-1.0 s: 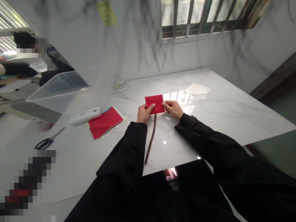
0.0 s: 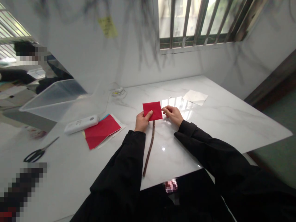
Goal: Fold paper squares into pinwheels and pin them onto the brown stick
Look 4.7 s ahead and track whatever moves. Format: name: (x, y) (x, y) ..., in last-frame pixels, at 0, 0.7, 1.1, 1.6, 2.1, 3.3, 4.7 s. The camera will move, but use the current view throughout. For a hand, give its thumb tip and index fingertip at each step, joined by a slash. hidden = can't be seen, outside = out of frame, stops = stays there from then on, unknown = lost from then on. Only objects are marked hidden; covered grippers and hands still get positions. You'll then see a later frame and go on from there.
small metal pin: hidden hidden hidden hidden (165, 108) (157, 115) hidden
right hand: (163, 109)/(163, 112) (173, 99)/(173, 97) (170, 99)/(169, 98) (168, 102)/(168, 103) (165, 107)/(166, 108) (158, 115)/(157, 115) (158, 115)/(157, 114)

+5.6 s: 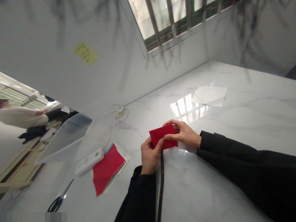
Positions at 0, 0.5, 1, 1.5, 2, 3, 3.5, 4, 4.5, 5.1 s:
folded red paper pinwheel: (163, 137) (173, 118) (173, 138) (173, 141) (174, 141) (165, 137) (165, 121) (157, 115) stops
brown stick: (162, 185) (162, 179) (150, 173) (154, 182) (154, 183) (154, 188) (149, 172) (149, 162) stops
small metal pin: hidden hidden hidden hidden hidden hidden (167, 121) (158, 115) stops
left hand: (165, 138)/(163, 134) (163, 140)/(160, 132) (157, 138)/(157, 133) (165, 146)/(163, 140) (165, 147)/(164, 142) (165, 143)/(165, 135) (160, 144)/(159, 137) (154, 139)/(152, 133) stops
right hand: (164, 140)/(164, 130) (174, 120)/(171, 116) (173, 139)/(172, 136) (172, 142)/(172, 139) (172, 142)/(173, 139) (169, 139)/(164, 136) (170, 121)/(168, 116) (173, 130)/(173, 134) (175, 126)/(177, 133) (171, 125)/(175, 136)

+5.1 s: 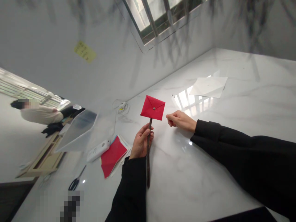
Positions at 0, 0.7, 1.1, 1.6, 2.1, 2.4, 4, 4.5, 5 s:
brown stick: (148, 151) (154, 147) (159, 149) (159, 149) (158, 150) (156, 150) (157, 150) (155, 148) (154, 148)
small metal pin: (154, 109) (151, 108) (155, 110) (160, 110) (160, 110) (158, 111) (158, 112) (155, 112) (154, 110)
left hand: (150, 130)/(149, 125) (153, 129)/(152, 123) (157, 131)/(156, 123) (161, 130)/(159, 123) (160, 130)/(158, 123) (158, 130)/(156, 123) (158, 130)/(156, 123) (155, 130)/(154, 123) (154, 130)/(153, 123)
right hand: (166, 117)/(170, 128) (169, 116)/(171, 122) (171, 114)/(172, 109) (172, 116)/(171, 111) (175, 117)/(172, 111) (171, 133)/(169, 135) outside/(203, 219) (166, 122)/(166, 122) (176, 114)/(173, 113)

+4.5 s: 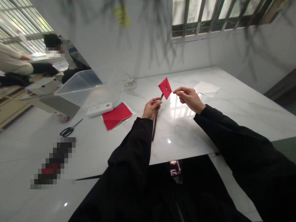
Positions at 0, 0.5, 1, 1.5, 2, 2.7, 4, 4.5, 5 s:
folded red paper pinwheel: (165, 88) (166, 88) (166, 88) (168, 89) (168, 89) (168, 88) (172, 91) stops
small metal pin: (166, 89) (166, 88) (167, 88) (169, 89) (169, 89) (169, 89) (172, 91) stops
right hand: (176, 95)/(174, 97) (179, 98)/(176, 98) (178, 99)/(175, 99) (180, 99)/(180, 86) (179, 101)/(176, 102) (176, 103)/(172, 99) (183, 100)/(180, 93) (180, 104)/(178, 106) (184, 98)/(181, 88)

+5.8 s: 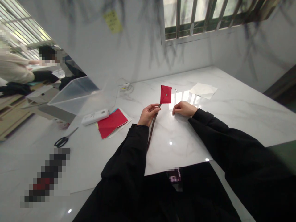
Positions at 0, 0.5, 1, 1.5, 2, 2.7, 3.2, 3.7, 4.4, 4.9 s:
folded red paper pinwheel: (166, 94) (166, 95) (166, 95) (167, 95) (168, 96) (152, 88) (148, 90) (149, 95) (147, 101) (151, 103)
brown stick: (152, 126) (152, 126) (152, 127) (153, 126) (154, 127) (154, 121) (162, 121) (164, 126) (166, 131) (167, 136)
small metal pin: (166, 94) (167, 95) (167, 95) (167, 95) (170, 97) (153, 88) (148, 89) (151, 95) (148, 101) (151, 102)
left hand: (161, 109)/(159, 106) (161, 109)/(159, 106) (161, 109)/(160, 106) (162, 109)/(160, 106) (163, 111)/(162, 107) (154, 104)/(152, 101) (155, 105)/(153, 102) (147, 101)/(148, 100) (146, 101)/(148, 103) (149, 101)/(152, 101)
right hand: (175, 111)/(174, 114) (174, 112)/(173, 116) (176, 108)/(174, 112) (176, 110)/(176, 114) (181, 101)/(178, 91) (176, 109)/(173, 110) (157, 114)/(158, 120) (160, 121)/(159, 125) (159, 123)/(158, 125) (158, 105)/(159, 107)

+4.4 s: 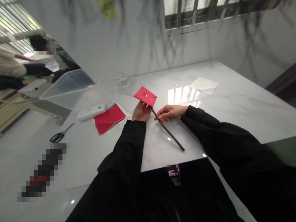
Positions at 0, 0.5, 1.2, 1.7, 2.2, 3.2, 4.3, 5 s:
folded red paper pinwheel: (146, 96) (149, 98) (152, 99) (152, 98) (157, 98) (158, 102) stops
brown stick: (165, 126) (166, 132) (163, 136) (161, 136) (167, 128) stops
small metal pin: (147, 96) (150, 97) (152, 98) (155, 97) (157, 95) (159, 101) (160, 103) hidden
left hand: (145, 96)/(146, 98) (147, 96)/(150, 96) (150, 97)/(153, 99) (151, 97)/(151, 99) unknown
right hand: (158, 119)/(156, 121) (157, 100)/(158, 103) (157, 102)/(158, 103) (158, 102)/(161, 103) (162, 100)/(163, 100) (164, 96)/(165, 86) (162, 104)/(161, 103) (161, 103)/(161, 104)

